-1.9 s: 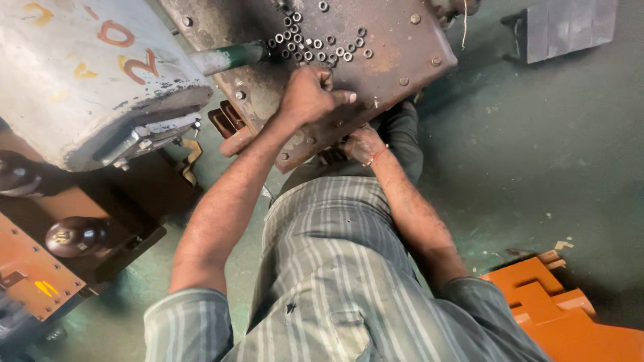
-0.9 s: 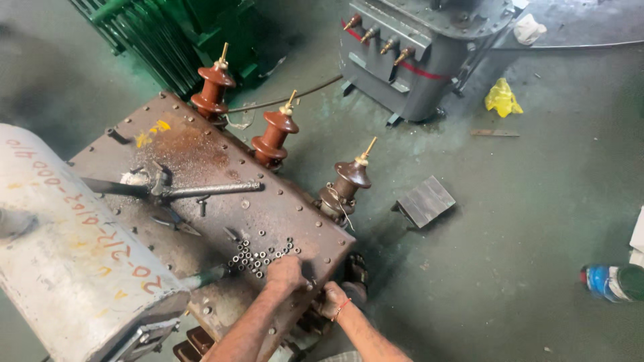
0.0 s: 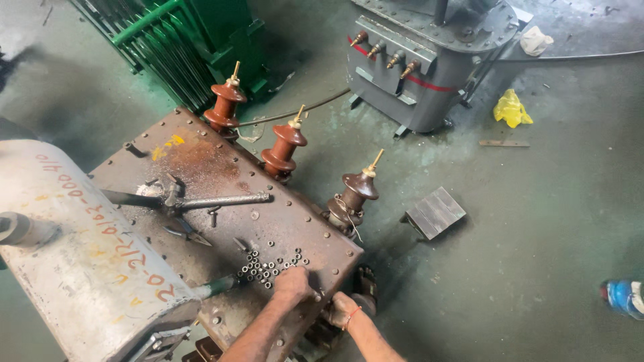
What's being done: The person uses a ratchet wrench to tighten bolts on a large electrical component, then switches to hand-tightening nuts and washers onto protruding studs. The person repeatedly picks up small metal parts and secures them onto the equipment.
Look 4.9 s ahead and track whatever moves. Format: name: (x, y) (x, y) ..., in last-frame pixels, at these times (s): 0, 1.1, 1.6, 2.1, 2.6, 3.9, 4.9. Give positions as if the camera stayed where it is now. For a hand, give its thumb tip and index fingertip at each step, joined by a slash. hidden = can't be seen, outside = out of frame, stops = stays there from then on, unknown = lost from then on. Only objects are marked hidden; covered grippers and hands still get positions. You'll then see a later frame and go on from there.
left hand: (316, 299)/(303, 282) (316, 300)/(304, 286) (317, 303)/(304, 287) (317, 303)/(304, 289) (318, 304)/(305, 289) (316, 305)/(305, 294) (311, 309)/(302, 301)
right hand: (318, 289)/(313, 288) (316, 288)/(314, 290) (318, 293)/(312, 293) (315, 294)/(311, 294) (318, 296)/(315, 297) (313, 303)/(311, 302) (316, 303)/(312, 310)

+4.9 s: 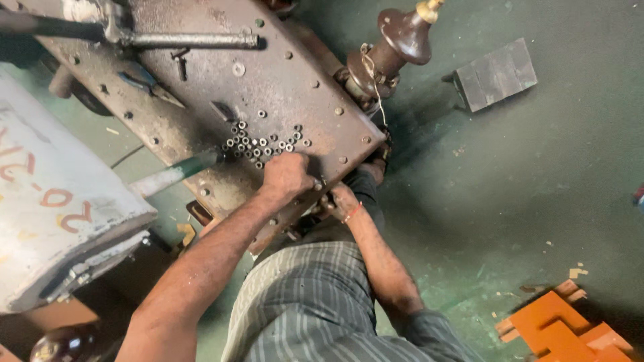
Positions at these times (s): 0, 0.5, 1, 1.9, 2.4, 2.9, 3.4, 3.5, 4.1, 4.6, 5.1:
right hand: (319, 175)/(313, 182) (319, 175)/(314, 180) (319, 178)/(318, 180) (319, 162)/(319, 178) (323, 162)/(318, 174) (327, 167)/(322, 172) (323, 169)/(320, 176) (325, 166)/(321, 171) (327, 171)/(321, 176) (328, 171)/(323, 175) (326, 166)/(319, 174)

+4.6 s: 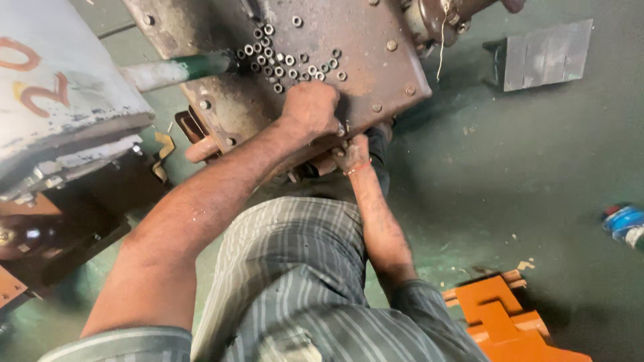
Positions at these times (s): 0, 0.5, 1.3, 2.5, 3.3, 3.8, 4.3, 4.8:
left hand: (335, 127)/(325, 110) (336, 130)/(325, 112) (335, 129)/(327, 111) (335, 129)/(325, 112) (329, 130)/(325, 116) (378, 147)/(369, 158) (400, 159)/(384, 131) (356, 119)/(341, 129)
right hand: (346, 114)/(340, 117) (346, 108)/(337, 115) (346, 114)/(339, 124) (350, 117)/(339, 118) (349, 109)/(342, 128) (399, 137)/(384, 150) (396, 128)/(382, 132) (396, 126)/(380, 124)

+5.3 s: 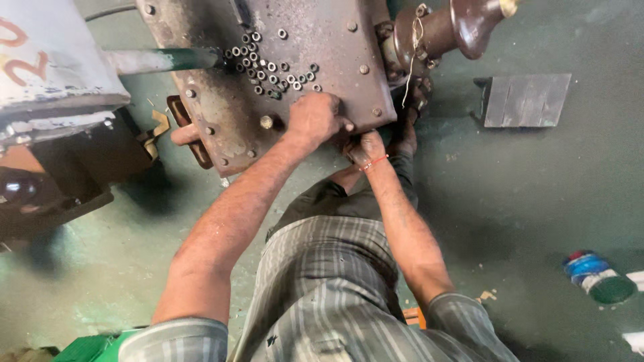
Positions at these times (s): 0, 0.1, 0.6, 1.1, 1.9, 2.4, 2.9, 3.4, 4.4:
left hand: (350, 126)/(332, 114) (349, 125)/(334, 113) (347, 116)/(336, 99) (350, 117)/(338, 96) (347, 114)/(337, 98) (350, 117)/(336, 100) (350, 118)/(335, 102) (350, 118)/(337, 103) (349, 118)/(340, 105)
right hand: (349, 109)/(344, 101) (349, 105)/(344, 101) (355, 89)/(341, 81) (352, 91)/(337, 87) (351, 92)/(337, 89) (348, 101)/(338, 91) (345, 102)/(335, 88) (349, 100)/(341, 99) (355, 99)/(340, 96)

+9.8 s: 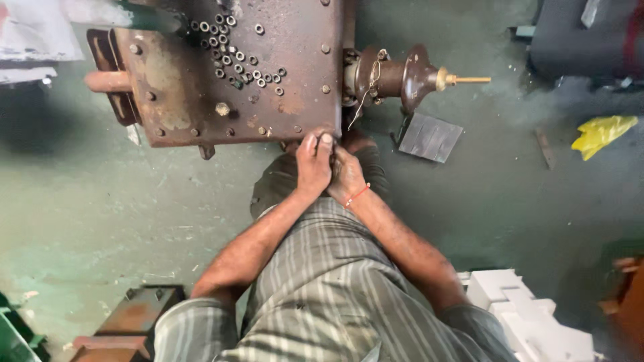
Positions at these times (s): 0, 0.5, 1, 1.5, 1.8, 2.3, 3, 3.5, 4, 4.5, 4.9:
handful of steel hex nuts: hidden (330, 112) (345, 82) (335, 54) (263, 21) (252, 29) (235, 41) stops
steel hex nut: hidden hidden (311, 92) (330, 98) (339, 100) hidden hidden hidden hidden hidden hidden
left hand: (329, 138)/(330, 133) (302, 82)/(312, 78) (293, 105)/(306, 77) (345, 106)/(340, 98) (334, 99)/(327, 92) (331, 87)/(325, 84) (304, 114)/(311, 100) (300, 114)/(297, 84) (297, 108)/(295, 82) (295, 109)/(292, 81) (292, 109)/(289, 84)
right hand: (335, 141)/(322, 138) (330, 85)/(320, 88) (327, 58)/(319, 73) (314, 42)/(312, 48) (261, 29)/(255, 30) (249, 37)/(220, 43) (336, 62)/(312, 62) (319, 76)/(299, 80) (309, 84)/(297, 74) stops

